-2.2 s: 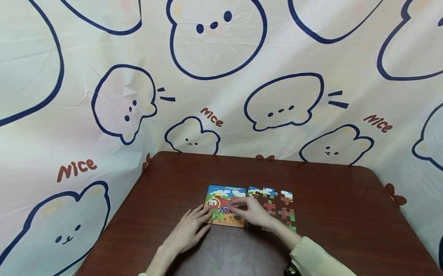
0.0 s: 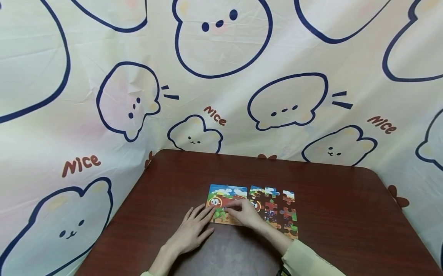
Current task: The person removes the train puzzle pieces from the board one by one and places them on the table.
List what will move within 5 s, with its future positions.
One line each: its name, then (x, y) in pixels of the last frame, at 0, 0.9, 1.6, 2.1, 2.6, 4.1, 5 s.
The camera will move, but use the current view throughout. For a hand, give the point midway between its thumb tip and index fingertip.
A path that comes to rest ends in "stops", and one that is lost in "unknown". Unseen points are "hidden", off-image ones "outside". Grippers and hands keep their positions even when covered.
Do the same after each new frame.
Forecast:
green and brown corner puzzle piece: (218, 215) (219, 214) (218, 214) (217, 215) (217, 214) (239, 213) (253, 222)
right hand: (219, 209) (218, 213) (218, 212) (217, 212) (216, 213) (226, 210) (251, 223)

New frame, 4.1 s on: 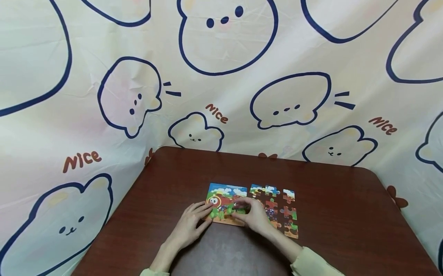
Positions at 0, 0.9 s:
green and brown corner puzzle piece: (239, 212) (253, 220)
right hand: (227, 208) (251, 221)

